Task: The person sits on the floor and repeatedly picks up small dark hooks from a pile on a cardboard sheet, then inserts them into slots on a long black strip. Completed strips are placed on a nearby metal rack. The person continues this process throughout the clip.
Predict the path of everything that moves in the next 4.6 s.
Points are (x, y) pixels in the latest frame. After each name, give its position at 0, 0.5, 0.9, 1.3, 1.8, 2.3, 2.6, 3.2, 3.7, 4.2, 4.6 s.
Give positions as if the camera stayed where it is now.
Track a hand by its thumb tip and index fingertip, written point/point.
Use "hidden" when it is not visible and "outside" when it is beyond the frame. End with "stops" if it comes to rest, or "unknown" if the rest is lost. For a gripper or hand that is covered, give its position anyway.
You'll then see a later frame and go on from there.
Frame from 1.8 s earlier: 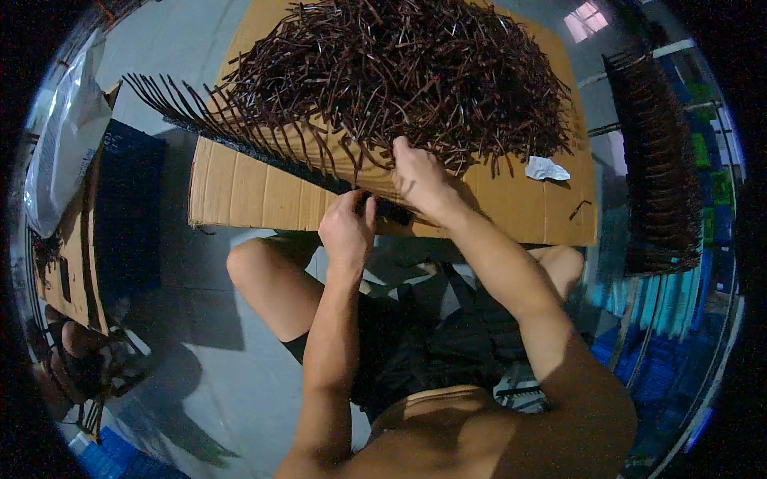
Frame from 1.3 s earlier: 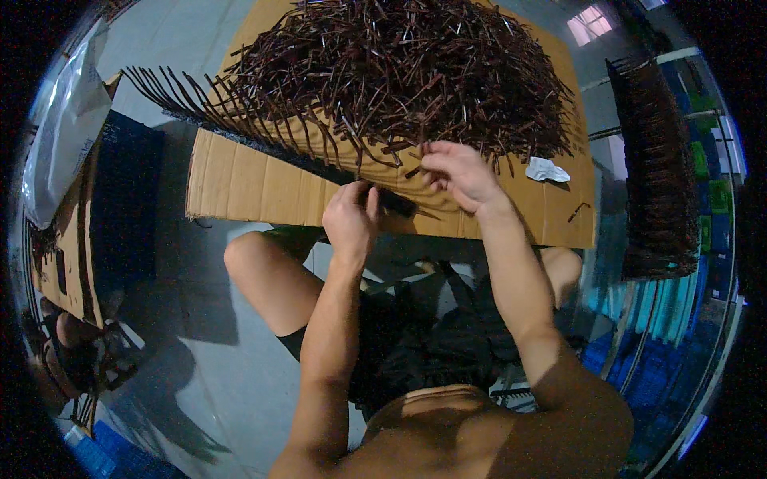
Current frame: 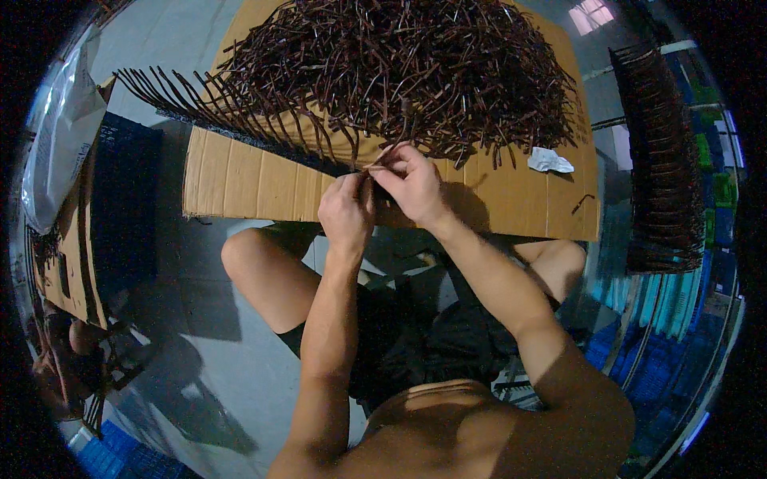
small dark brown hook: (381, 158) (372, 153) (358, 144) (358, 143) (356, 142) (356, 143) hidden hidden hidden hidden hidden
small dark brown hook: hidden hidden hidden (415, 131) (381, 159) (376, 160) (367, 154) (364, 153) (368, 152) (366, 156) (359, 151)
small dark brown hook: hidden hidden hidden hidden hidden hidden hidden (445, 155) (404, 160) (403, 164) (386, 163)
left hand: (368, 179)/(364, 178) (368, 185)/(363, 182) (353, 178)/(348, 182) (367, 181)/(357, 180) (364, 180)/(358, 180) (364, 181)/(359, 181) (363, 188)/(354, 189) (381, 189)/(372, 185) (378, 188)/(372, 185) stops
right hand: (372, 168)/(375, 157) (369, 179)/(374, 168) (423, 141)/(411, 132) (427, 132)/(419, 123) (378, 165)/(377, 161) (371, 175)/(375, 172) (418, 154)/(410, 144) (432, 175)/(440, 170) (394, 175)/(398, 166) (385, 180)/(393, 175) (383, 184)/(386, 176)

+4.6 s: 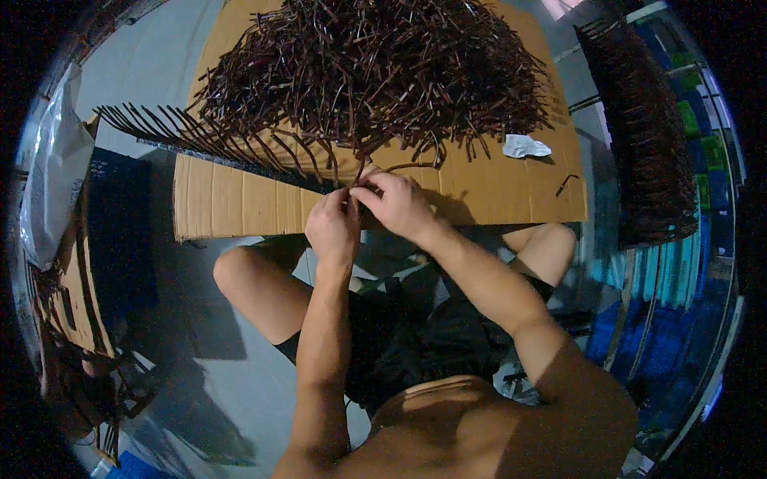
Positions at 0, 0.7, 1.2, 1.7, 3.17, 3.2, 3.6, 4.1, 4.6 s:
long black slotted strip: (246, 166) (243, 165) (244, 165) (247, 166) (356, 216) (370, 216) (585, 286) (632, 282) (640, 250)
small dark brown hook: hidden (395, 173) (393, 177) (372, 177) hidden hidden hidden hidden hidden
left hand: (351, 196)/(344, 195) (369, 202)/(364, 201) (371, 201)/(364, 203) (365, 204)/(360, 199) (178, 208)/(182, 199) (188, 205)/(193, 194) (443, 249)/(448, 246) (595, 300)/(598, 285) (601, 248)/(597, 247)
right hand: (358, 190)/(360, 183) (382, 186)/(380, 178) (385, 185)/(385, 179) (370, 196)/(370, 189) (360, 213)/(347, 207) (359, 214)/(345, 206) (575, 278)/(574, 271) (641, 265)/(638, 260) (642, 240)/(635, 238)

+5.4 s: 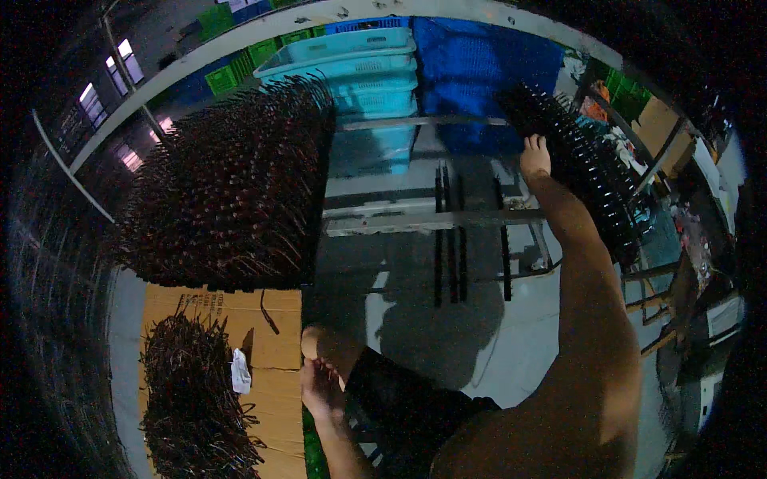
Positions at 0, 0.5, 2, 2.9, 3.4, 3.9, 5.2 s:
long black slotted strip: hidden (529, 181) (448, 141) (396, 327) (414, 271) (419, 169) (473, 227)
left hand: (306, 362)/(314, 361) (331, 416)/(336, 406) (343, 419)/(361, 428) (335, 457)/(342, 441) (332, 442)/(338, 424) (344, 437)/(350, 423) (336, 166)/(326, 162)
right hand: (528, 163)/(530, 152) (524, 151)/(529, 146) (469, 165)/(464, 144) (466, 326)/(451, 322) (459, 284)/(443, 274) (470, 210)/(464, 185) (526, 313)/(540, 305)

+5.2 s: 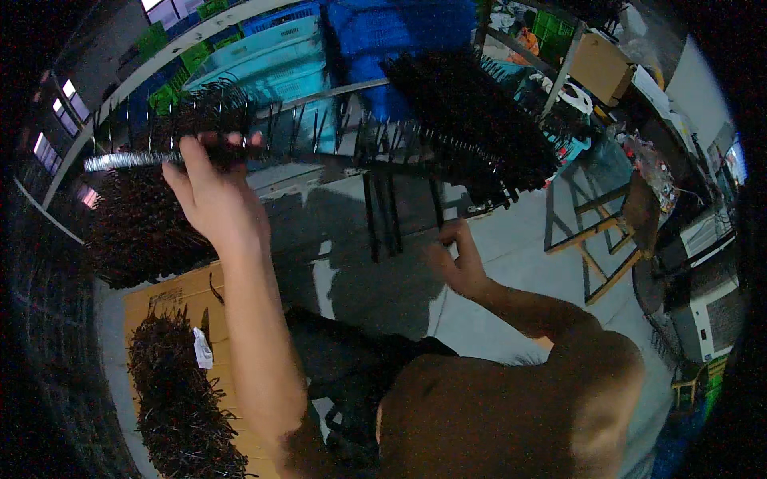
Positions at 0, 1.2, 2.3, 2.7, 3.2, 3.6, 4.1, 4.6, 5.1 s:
long black slotted strip: (306, 158) (335, 144) (281, 469) (264, 451) (281, 432) (250, 427) (254, 444) stops
small dark brown hook: hidden hidden hidden hidden hidden (235, 418) outside outside outside
left hand: (187, 139)/(189, 140) (173, 52)/(152, 82) outside outside outside outside outside stops
right hand: (434, 244)/(447, 233) (491, 202)/(493, 197) (276, 399)/(266, 398) (241, 398)/(240, 399) (254, 452)/(253, 446) (236, 417)/(230, 413) outside outside outside

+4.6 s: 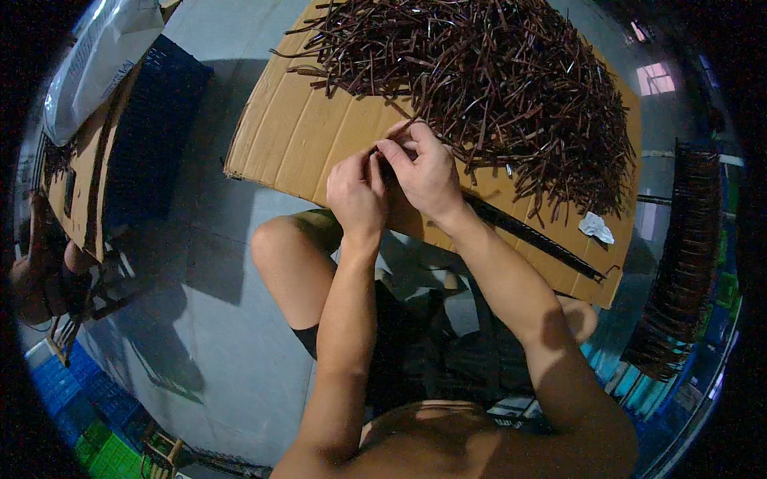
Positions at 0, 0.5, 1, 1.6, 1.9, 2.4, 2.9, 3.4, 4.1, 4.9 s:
long black slotted strip: (494, 217) (497, 217) (496, 216) (497, 215) (497, 216) (484, 207) (486, 211) (487, 207) (479, 206) (470, 206)
small dark brown hook: (401, 127) (394, 126) (352, 121) (365, 116) (362, 118) (349, 112) (346, 113) (343, 107) (328, 106) (324, 107)
small dark brown hook: hidden hidden (406, 110) (410, 136) (407, 127) (380, 120) (375, 119) (371, 115) (354, 112) (349, 112)
small dark brown hook: hidden hidden hidden hidden hidden hidden (400, 141) (407, 136) (375, 122) (369, 119)
small dark brown hook: hidden hidden hidden hidden hidden hidden hidden hidden (468, 122) (461, 161)
left hand: (374, 156)/(369, 152) (372, 157)/(369, 151) (370, 164)/(363, 162) (388, 163)/(381, 159) (388, 163)/(381, 160) (389, 165)/(379, 157) (391, 162)/(382, 155) (389, 165)/(384, 158) (372, 159)/(364, 157) (382, 161)/(375, 155)
right hand: (384, 142)/(390, 136) (380, 142)/(385, 136) (406, 118)/(419, 114) (410, 132)/(410, 133) (398, 146)/(399, 143) (392, 119)/(400, 105) (401, 143)/(405, 138) (404, 147)/(407, 141) (469, 119)/(480, 110) (472, 147)/(469, 161)

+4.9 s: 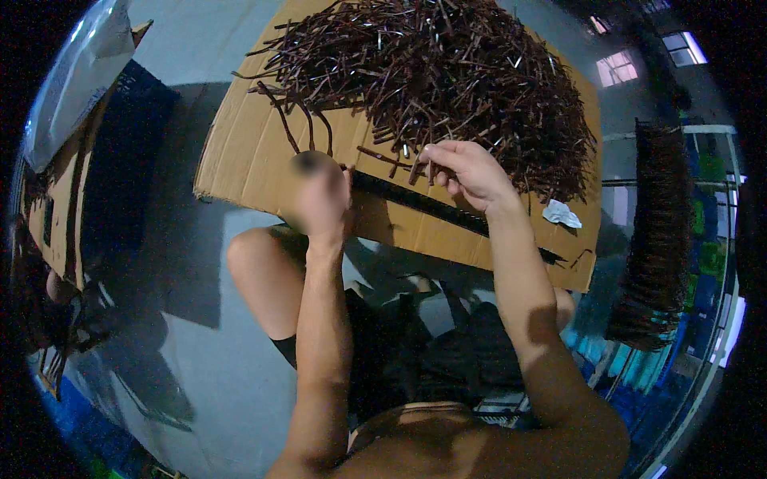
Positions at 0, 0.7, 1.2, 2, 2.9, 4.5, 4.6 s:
long black slotted strip: (431, 206) (425, 213) (426, 204) (426, 206) (395, 202) stops
small dark brown hook: (285, 123) (287, 128) (293, 124) (285, 123) (241, 105) stops
small dark brown hook: (309, 126) (309, 131) (315, 126) (306, 126) (259, 109) stops
small dark brown hook: (328, 132) (327, 134) (334, 130) (323, 131) (275, 115) stops
small dark brown hook: (417, 163) (344, 137) (353, 133) (340, 135) (293, 123) stops
small dark brown hook: hidden hidden (385, 136) (378, 147) (311, 131) stops
left hand: (343, 170)/(336, 166) (344, 170)/(336, 169) (366, 170)/(361, 168) (358, 172)/(354, 171) (341, 170)/(337, 167) (346, 182)/(340, 176) (348, 182)/(341, 174)
right hand: (427, 148)/(426, 163) (350, 157)/(347, 147) (388, 141)/(387, 134) (370, 157)/(371, 148) (405, 131)/(403, 129) (370, 113)/(382, 100) (374, 114)/(386, 103)

